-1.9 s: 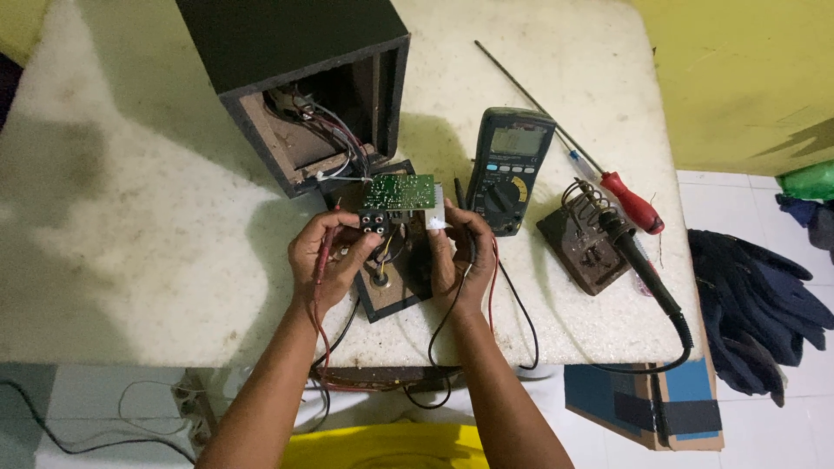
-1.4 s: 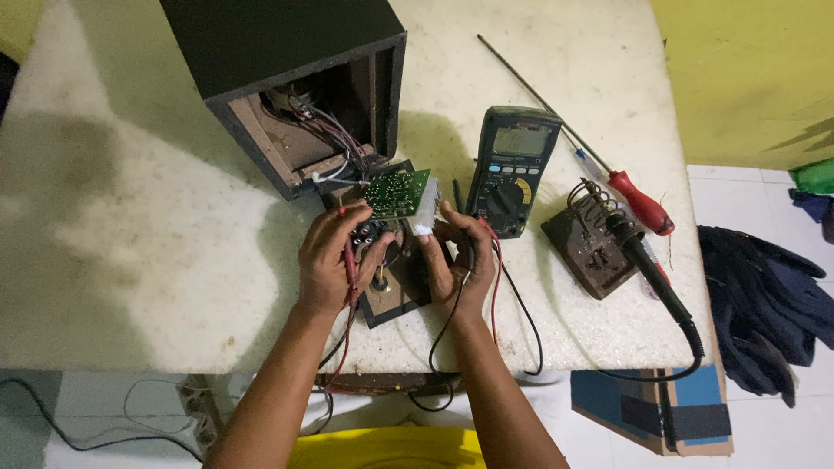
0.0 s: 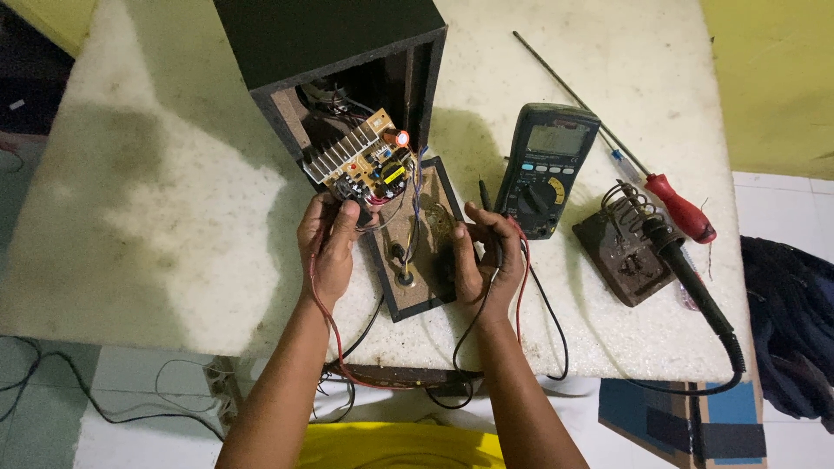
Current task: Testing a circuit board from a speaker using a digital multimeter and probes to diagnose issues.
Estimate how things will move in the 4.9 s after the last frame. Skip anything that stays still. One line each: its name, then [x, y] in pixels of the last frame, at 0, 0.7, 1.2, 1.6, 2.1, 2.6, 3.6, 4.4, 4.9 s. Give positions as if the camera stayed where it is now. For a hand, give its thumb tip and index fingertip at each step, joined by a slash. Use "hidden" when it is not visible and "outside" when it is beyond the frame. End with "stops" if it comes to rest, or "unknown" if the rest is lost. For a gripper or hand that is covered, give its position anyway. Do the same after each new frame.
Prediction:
green circuit board with heatsink: [361, 164] [362, 164] [361, 164] [361, 163] [361, 164] [361, 163] [414, 200] stops
red multimeter probe: [318, 241] [317, 240] [317, 240] [317, 241] [316, 241] [316, 241] [353, 257] [350, 245] [349, 251]
black multimeter probe: [490, 216] [490, 218] [490, 218] [491, 218] [491, 217] [491, 216] [480, 225] [472, 223] [470, 227]
left hand: [349, 201]/[356, 198] [349, 198]/[356, 199] [350, 199]/[357, 200] [350, 200]/[355, 198] [351, 199]/[356, 197] [350, 198]/[356, 199] [393, 233]/[373, 207] [388, 244]/[372, 194] [394, 243]/[375, 196]
right hand: [454, 230]/[478, 218] [456, 231]/[479, 218] [455, 230]/[478, 218] [457, 230]/[480, 218] [456, 230]/[477, 218] [457, 230]/[479, 218] [458, 242]/[473, 213] [447, 236]/[462, 190] [446, 237]/[461, 193]

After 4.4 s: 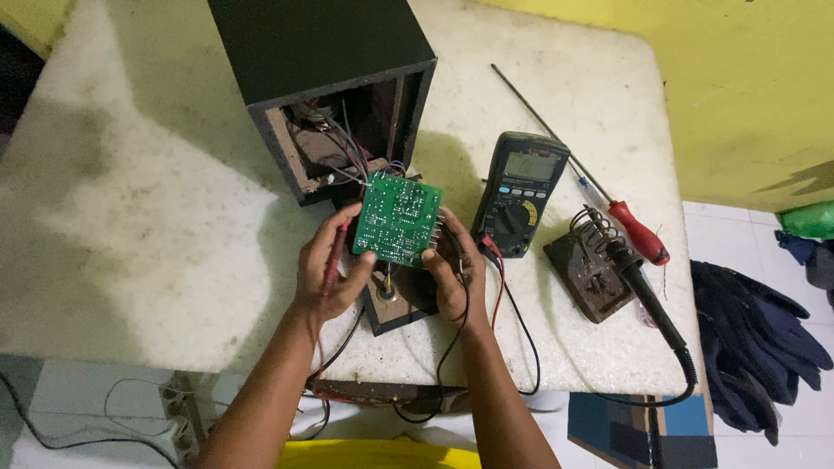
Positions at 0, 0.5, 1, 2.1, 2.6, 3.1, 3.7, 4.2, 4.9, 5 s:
green circuit board with heatsink: [396, 220] [397, 219] [397, 220] [399, 222] [404, 222] [406, 218] [406, 214] [419, 205] [403, 169] [403, 170]
red multimeter probe: [334, 258] [332, 264] [332, 264] [333, 263] [340, 262] [333, 261] [321, 277] [333, 235] [342, 205] [339, 205]
black multimeter probe: [452, 240] [451, 244] [452, 246] [455, 244] [458, 241] [458, 242] [472, 254] [464, 248] [454, 216] [453, 217]
left hand: [371, 258]/[357, 209] [377, 258]/[360, 211] [375, 258]/[358, 212] [376, 259]/[359, 214] [382, 256]/[365, 213] [365, 253]/[365, 212] [367, 250]/[357, 227] [379, 198]/[364, 185] [375, 171]/[364, 157] [374, 170]/[363, 158]
right hand: [428, 251]/[444, 208] [427, 253]/[442, 211] [425, 253]/[440, 210] [425, 252]/[443, 207] [427, 254]/[448, 212] [425, 245]/[449, 213] [466, 238]/[456, 206] [439, 240]/[454, 211] [438, 189]/[423, 194] [437, 191]/[424, 193]

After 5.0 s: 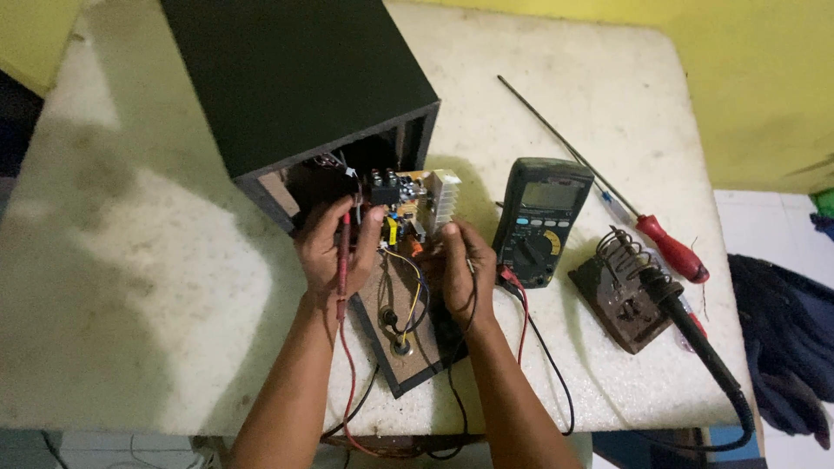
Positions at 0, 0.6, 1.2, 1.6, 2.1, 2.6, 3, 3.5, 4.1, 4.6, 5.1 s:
left hand: [377, 214]/[365, 202] [360, 207]/[358, 201] stops
right hand: [447, 227]/[433, 227] [449, 229]/[433, 224] [446, 231]/[431, 224] [447, 230]/[431, 225] [446, 234]/[429, 237] [445, 232]/[428, 234] [445, 231]/[429, 228] [444, 232]/[430, 237] [445, 234]/[430, 244] [450, 227]/[441, 237] [443, 235]/[428, 237]

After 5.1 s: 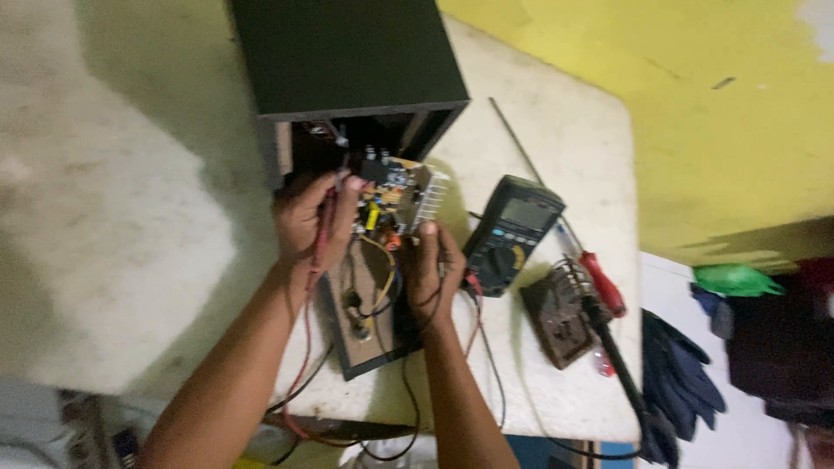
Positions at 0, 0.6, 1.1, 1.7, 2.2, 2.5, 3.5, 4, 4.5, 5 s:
red multimeter probe: [323, 231] [325, 236] [332, 234] [335, 229] [336, 228] [335, 228] [334, 229] [250, 320] [267, 318] [290, 316]
left hand: [355, 180]/[352, 175] [358, 180]/[356, 177] [360, 181]/[358, 177] [358, 179]/[354, 175] [357, 178]/[353, 175] [358, 177]/[356, 176] [358, 179]/[354, 174] [272, 278]/[280, 251] [315, 233]/[308, 206] [377, 192]/[372, 172]

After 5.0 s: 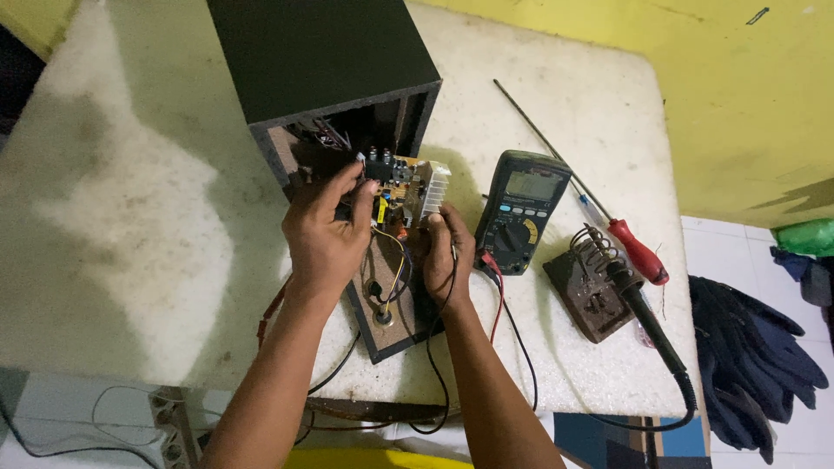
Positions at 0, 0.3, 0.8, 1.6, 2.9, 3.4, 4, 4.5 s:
black multimeter probe: [452, 241] [450, 242] [448, 243] [441, 239] [439, 239] stops
left hand: [370, 183]/[362, 165] [408, 207]/[410, 198] [407, 198]/[406, 189] [397, 206]/[404, 200] [399, 206]/[398, 205] [390, 193]/[387, 192] [388, 210]/[396, 192] [391, 213]/[396, 198]
right hand: [429, 214]/[414, 208] [428, 217]/[415, 210] [428, 217]/[417, 210] [425, 219]/[415, 205] [421, 224]/[414, 205] stops

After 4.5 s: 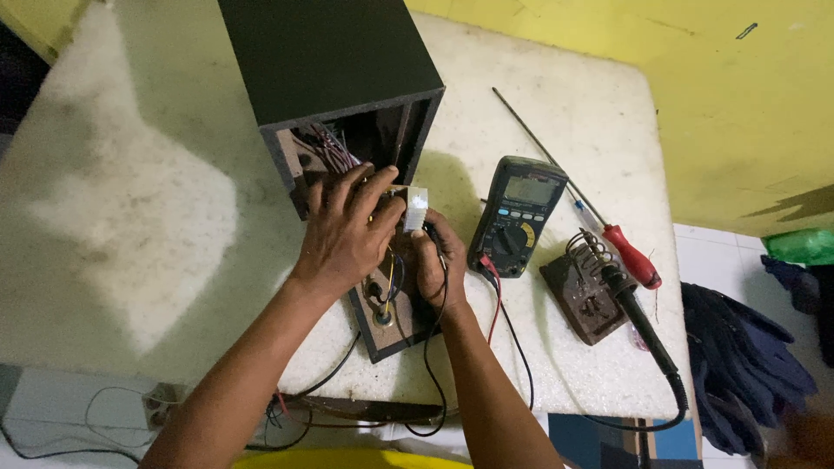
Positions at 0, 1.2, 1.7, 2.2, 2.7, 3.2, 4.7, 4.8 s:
green circuit board with heatsink: [401, 205] [400, 207] [402, 205] [390, 209] [387, 210] stops
left hand: [395, 216]/[400, 201] [395, 214]/[407, 198] [395, 211]/[402, 196] [392, 207]/[393, 192] [394, 211]/[397, 187] [390, 217]/[393, 188] [391, 208]/[396, 184] [386, 212]/[388, 173]

